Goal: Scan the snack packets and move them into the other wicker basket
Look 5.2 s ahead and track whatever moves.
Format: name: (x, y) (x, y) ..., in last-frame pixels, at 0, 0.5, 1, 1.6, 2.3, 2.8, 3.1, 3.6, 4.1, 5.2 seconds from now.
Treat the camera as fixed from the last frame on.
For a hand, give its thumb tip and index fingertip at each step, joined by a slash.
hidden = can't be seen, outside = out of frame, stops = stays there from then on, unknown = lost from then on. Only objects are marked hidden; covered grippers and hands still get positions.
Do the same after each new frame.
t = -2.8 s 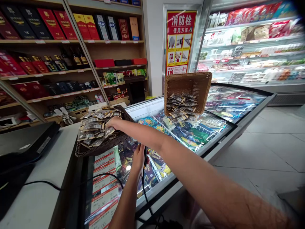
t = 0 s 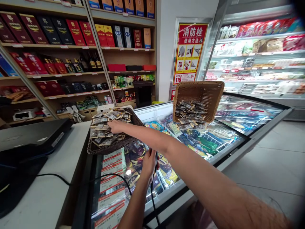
black barcode scanner: (155, 156) (158, 144) (159, 141) (163, 142) (165, 143) (163, 142) (163, 143) (157, 147) (155, 158) (160, 142)
small gold-edged snack packet: (107, 128) (165, 117) (171, 122) (172, 125) (172, 123) (177, 120) (193, 113) hidden hidden hidden
small gold-edged snack packet: hidden hidden hidden hidden hidden hidden hidden hidden (104, 120) (174, 125)
left hand: (157, 144)/(158, 153) (160, 143)/(159, 152) (159, 139)/(159, 151) (163, 143)/(162, 153) (167, 145)/(164, 152) (164, 144)/(161, 152) (165, 144)/(161, 153) (158, 144)/(159, 154) (158, 146)/(159, 154) (161, 140)/(161, 148)
right hand: (111, 131)/(109, 128) (161, 116)/(163, 115) (168, 123)/(168, 120) (173, 121)/(168, 118) (172, 120)/(173, 115) (181, 117)/(180, 112) (188, 112)/(188, 109) (137, 124)/(136, 123) (110, 125)/(107, 125) (177, 120)/(173, 115)

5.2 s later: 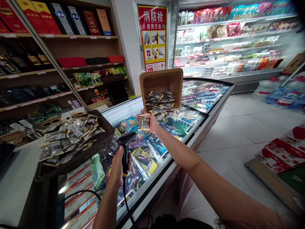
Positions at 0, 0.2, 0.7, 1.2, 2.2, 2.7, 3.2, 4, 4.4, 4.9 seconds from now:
black barcode scanner: (125, 146) (127, 145) (131, 145) (130, 145) (123, 154) (124, 151) (124, 149) (125, 146) (126, 145) (130, 145)
small gold-edged snack packet: hidden hidden hidden hidden hidden (46, 152) (122, 120) (145, 123) (145, 119) (143, 120)
left hand: (123, 145)/(129, 151) (124, 146)/(131, 152) (128, 148)/(134, 154) (127, 147)/(132, 155) (124, 149)/(129, 157) unknown

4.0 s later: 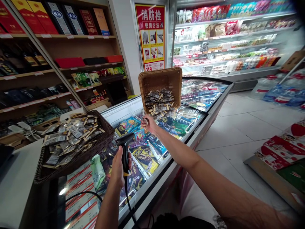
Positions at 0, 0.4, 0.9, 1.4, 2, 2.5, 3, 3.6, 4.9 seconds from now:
black barcode scanner: (125, 146) (126, 145) (130, 145) (128, 145) (127, 146) (124, 153) (124, 154) (125, 148) (132, 145)
small gold-edged snack packet: (144, 123) (144, 119) (143, 120) (143, 121) (164, 105) hidden hidden hidden hidden
small gold-edged snack packet: hidden hidden hidden hidden hidden hidden (85, 126) (139, 120) (144, 124)
left hand: (123, 144)/(130, 156) (123, 145)/(131, 156) (127, 147)/(133, 156) (126, 146)/(132, 155) (128, 146)/(132, 155) (123, 148)/(129, 157) (124, 148)/(129, 156) (123, 146)/(128, 155) (130, 147)/(135, 157)
right hand: (142, 117)/(143, 119) (144, 114)/(142, 115) (143, 115)/(141, 115) (141, 117)/(142, 117) (162, 104)/(168, 100) (82, 136)/(88, 132) (79, 126)/(84, 125) (142, 123)/(138, 115) (144, 116)/(146, 114)

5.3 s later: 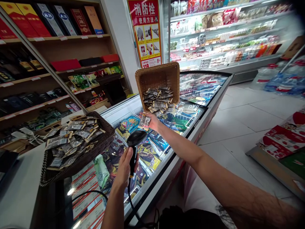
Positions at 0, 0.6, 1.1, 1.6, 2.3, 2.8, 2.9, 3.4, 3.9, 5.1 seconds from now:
black barcode scanner: (134, 145) (134, 145) (131, 143) (129, 145) (130, 166) (125, 153) (125, 151) (126, 145) (127, 144) (131, 143)
small gold-edged snack packet: (145, 122) (146, 122) (144, 116) (159, 96) hidden hidden hidden hidden hidden hidden
small gold-edged snack packet: hidden hidden hidden hidden (62, 148) (87, 131) (93, 128) (142, 118) (145, 117) (147, 117)
left hand: (134, 147)/(136, 156) (133, 146)/(136, 154) (130, 145)/(134, 154) (130, 146)/(134, 155) (127, 149)/(134, 154) (125, 148)/(132, 154) (124, 147)/(131, 155) (124, 145)/(130, 152) (124, 145)/(132, 153) (129, 146)/(135, 153)
right hand: (143, 114)/(144, 112) (144, 114)/(145, 112) (144, 114)/(146, 110) (158, 98)/(160, 94) (60, 157)/(64, 145) unknown

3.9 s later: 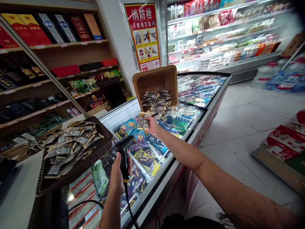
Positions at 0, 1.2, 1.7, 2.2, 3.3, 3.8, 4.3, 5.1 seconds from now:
black barcode scanner: (124, 151) (128, 150) (128, 150) (128, 150) (127, 151) (123, 157) (128, 155) (130, 150)
small gold-edged snack packet: (143, 121) (145, 121) (145, 121) (144, 121) hidden (174, 120) stops
small gold-edged snack packet: hidden hidden hidden hidden hidden hidden (81, 136) (141, 123)
left hand: (121, 152)/(129, 160) (126, 153)/(133, 159) (126, 153)/(133, 159) (125, 154)/(132, 161) (125, 154)/(131, 160) (122, 154)/(129, 162) (128, 154)/(133, 162) (128, 154)/(133, 162)
right hand: (144, 118)/(141, 115) (147, 117)/(143, 115) (146, 115)/(143, 115) (147, 113)/(143, 115) unknown

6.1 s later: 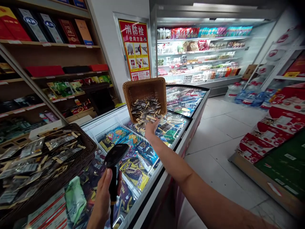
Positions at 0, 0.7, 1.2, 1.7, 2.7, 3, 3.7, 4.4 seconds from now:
black barcode scanner: (115, 163) (106, 171) (106, 174) (107, 169) (116, 163) (116, 163) (113, 163) (108, 177)
small gold-edged snack packet: hidden hidden (55, 143) (120, 129) (129, 131) (130, 131) (163, 123) hidden
left hand: (111, 169)/(119, 174) (106, 168)/(113, 178) (102, 170)/(113, 178) (107, 167)/(113, 177) (112, 169)/(121, 171) (113, 169)/(119, 175) (111, 167)/(117, 175) (105, 170)/(114, 176)
right hand: (149, 121)/(153, 117) (108, 131)/(103, 126) (70, 146)/(60, 145) (122, 130)/(118, 126) (132, 130)/(134, 128) (132, 130)/(134, 127) (160, 121)/(167, 115) unknown

